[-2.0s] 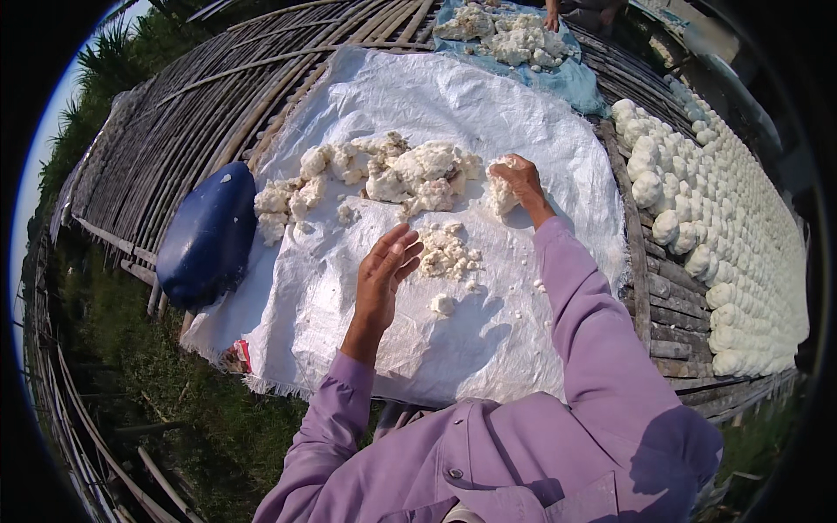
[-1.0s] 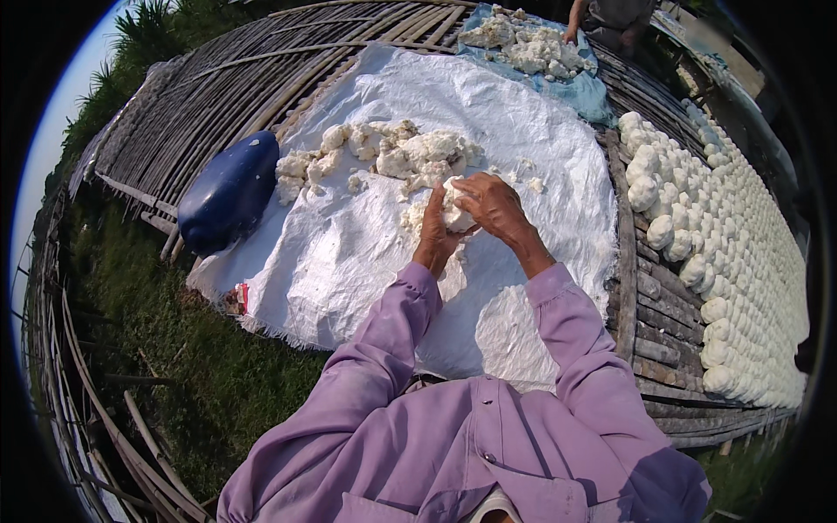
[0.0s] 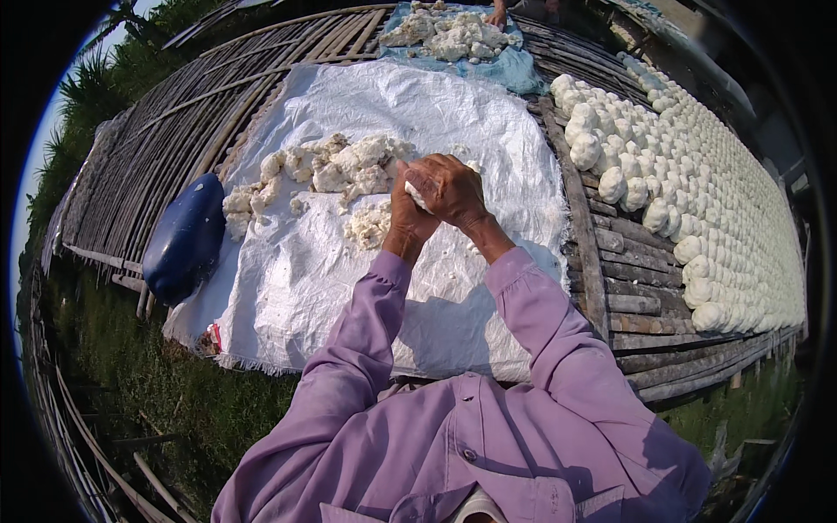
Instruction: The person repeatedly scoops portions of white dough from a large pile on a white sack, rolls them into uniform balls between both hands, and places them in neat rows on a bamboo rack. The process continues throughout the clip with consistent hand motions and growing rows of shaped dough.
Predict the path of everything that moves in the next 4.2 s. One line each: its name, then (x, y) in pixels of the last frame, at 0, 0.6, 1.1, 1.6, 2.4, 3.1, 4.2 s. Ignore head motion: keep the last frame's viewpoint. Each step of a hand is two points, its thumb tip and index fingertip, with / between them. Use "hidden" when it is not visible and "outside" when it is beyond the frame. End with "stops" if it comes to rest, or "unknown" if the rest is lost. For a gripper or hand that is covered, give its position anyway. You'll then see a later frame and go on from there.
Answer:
white dough ball: (422, 191) (500, 195) (538, 200) (556, 206) (574, 209) (578, 197) (605, 176)
left hand: (388, 165)/(428, 163) (450, 174)/(494, 180) (490, 171)/(534, 180) (516, 180)/(552, 187) (530, 178)/(558, 187) (539, 168)/(566, 181) (499, 180)/(503, 181)
right hand: (428, 158)/(430, 151) (496, 164)/(490, 166) (548, 166)/(533, 168) (572, 176)/(554, 174) (612, 189)/(587, 174) (592, 171)/(577, 169) (594, 172)/(617, 163)

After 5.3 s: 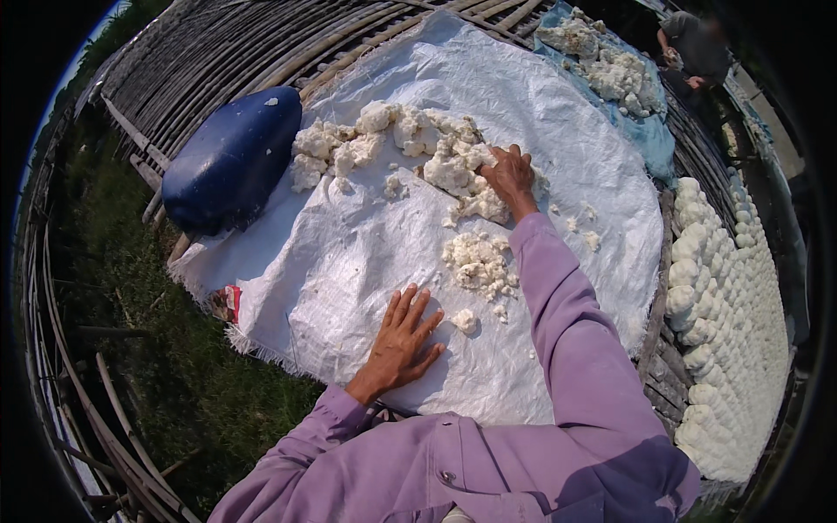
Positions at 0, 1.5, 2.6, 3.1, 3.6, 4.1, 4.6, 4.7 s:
white dough ball: (473, 180) (497, 209) (588, 291) (589, 286) (607, 293) (637, 305) (677, 332) (655, 316)
left hand: (439, 346)/(440, 315) (458, 171)/(496, 173) (524, 233)/(567, 233) (517, 239)/(569, 240) (533, 243)/(571, 242) (563, 247)/(590, 252) (615, 267)/(634, 271) (618, 268)/(636, 269)
right hand: (483, 171)/(494, 152) (509, 177)/(514, 160) (587, 260)/(582, 236) (593, 250)/(577, 237) (618, 266)/(600, 237) (647, 277)/(630, 249) (690, 311)/(672, 274) (682, 306)/(662, 277)

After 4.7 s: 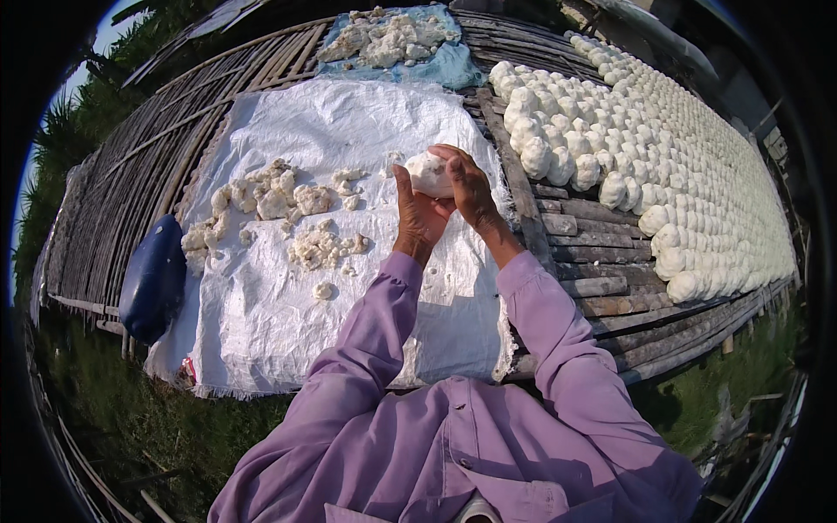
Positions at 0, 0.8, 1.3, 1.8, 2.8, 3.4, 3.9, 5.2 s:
white dough ball: (429, 175) (512, 177) (529, 172) (541, 157) (640, 222) (624, 199) stops
white dough ball: (273, 195) (273, 195) (273, 195) (273, 195) (273, 195) (273, 195) (273, 195) (250, 220)
left hand: (383, 172)/(432, 162) (475, 154)/(515, 159) (497, 150)/(527, 158) (503, 133)/(539, 145) (557, 170)/(562, 178) (342, 229)/(334, 218) (343, 324)/(325, 294) (226, 229)/(256, 209)
right hand: (458, 148)/(444, 146) (533, 144)/(514, 146) (559, 135)/(537, 144) (563, 133)/(546, 135) (641, 215)/(657, 217) (544, 177)/(547, 164) (305, 220)/(306, 189) (246, 193)/(257, 184)

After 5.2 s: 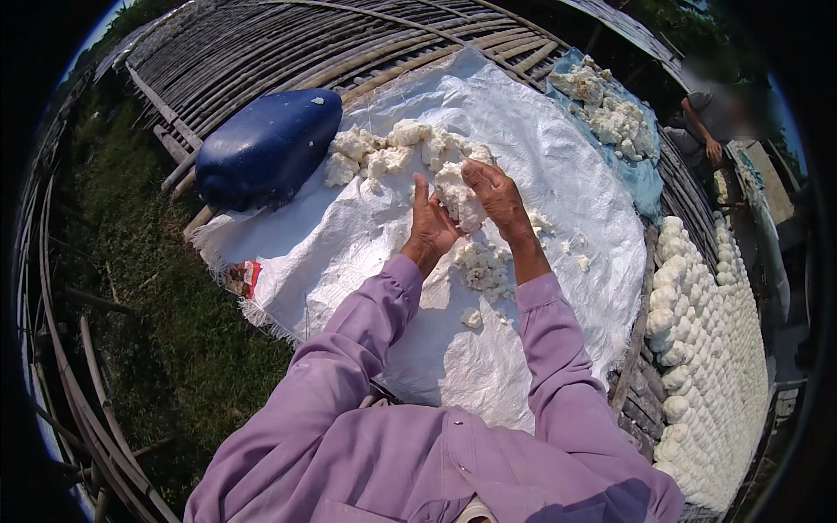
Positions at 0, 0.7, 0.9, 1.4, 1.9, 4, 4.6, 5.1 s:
white dough ball: (456, 196) (505, 239) (518, 256) (545, 273) (590, 295) (688, 408) stops
left hand: (416, 175)/(450, 179) (481, 205)/(515, 211) (502, 211)/(529, 219) (515, 229)/(548, 245) (565, 241)/(589, 261) (656, 345)/(658, 358) (658, 351)/(660, 364) (658, 336)/(662, 347)
right hand: (471, 167)/(474, 162) (548, 214)/(540, 194) (535, 221)/(531, 203) (582, 261)/(576, 239) (613, 273)/(602, 260) (696, 395)/(680, 366) stops

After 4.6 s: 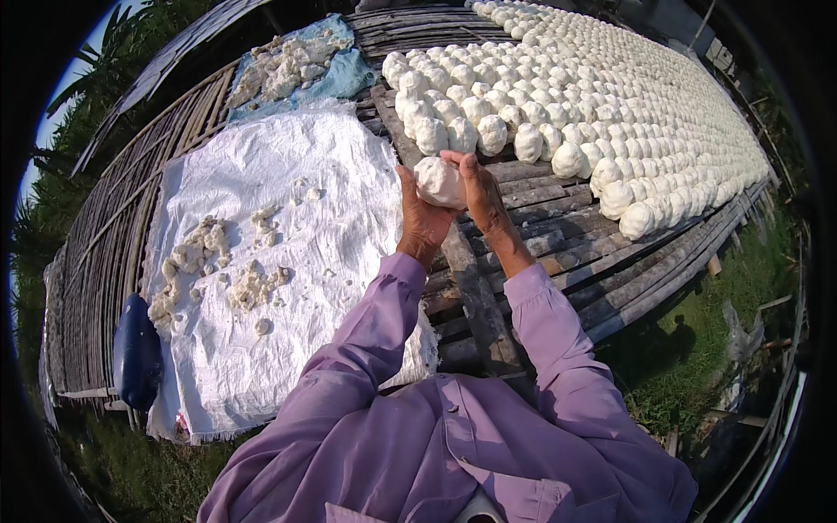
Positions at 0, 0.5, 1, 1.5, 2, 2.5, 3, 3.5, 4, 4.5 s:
white dough ball: (441, 182) (440, 178) (478, 187) (553, 163) (543, 163) stops
left hand: (393, 174)/(447, 167) (388, 162)/(436, 154) (426, 171)/(472, 173) (327, 240)/(342, 226) (260, 338)/(244, 324) (263, 360)/(246, 346) (264, 362)/(250, 347) unknown
right hand: (483, 146)/(453, 145) (479, 141)/(453, 140) (479, 191)/(491, 164) (548, 159)/(569, 150) (365, 186)/(364, 179) (210, 250)/(205, 220) (221, 225)/(223, 218) (208, 252)/(206, 241) (219, 257)/(210, 229) (226, 242)/(225, 228)

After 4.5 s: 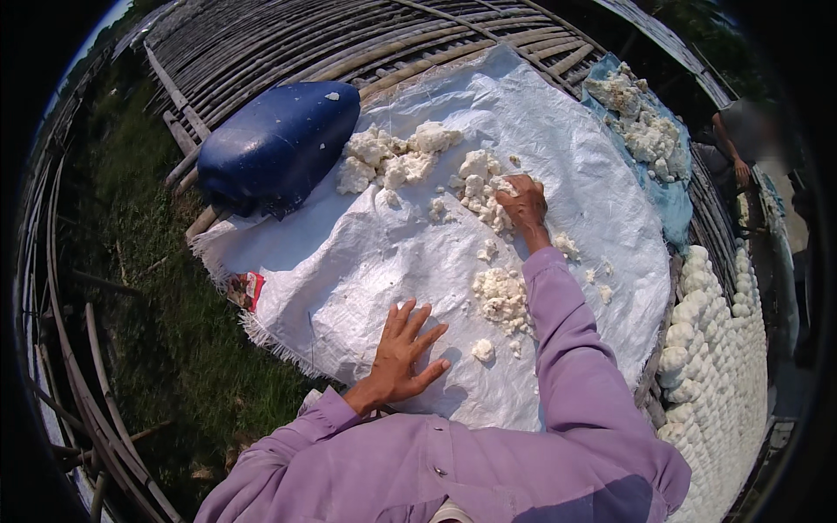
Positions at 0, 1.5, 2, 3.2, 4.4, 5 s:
white dough ball: (489, 191) (549, 287) (597, 327) (680, 418) (645, 402) (658, 412)
left hand: (443, 360)/(443, 322) (537, 254)/(561, 261) (592, 297)/(612, 307) (669, 369)/(672, 384) (659, 377)/(662, 391) (670, 384)/(671, 398)
right hand: (500, 195)/(508, 180) (635, 297)/(627, 267) (665, 352)/(664, 327) (701, 429)/(697, 404) (693, 433)/(686, 403) (695, 431)/(692, 407)

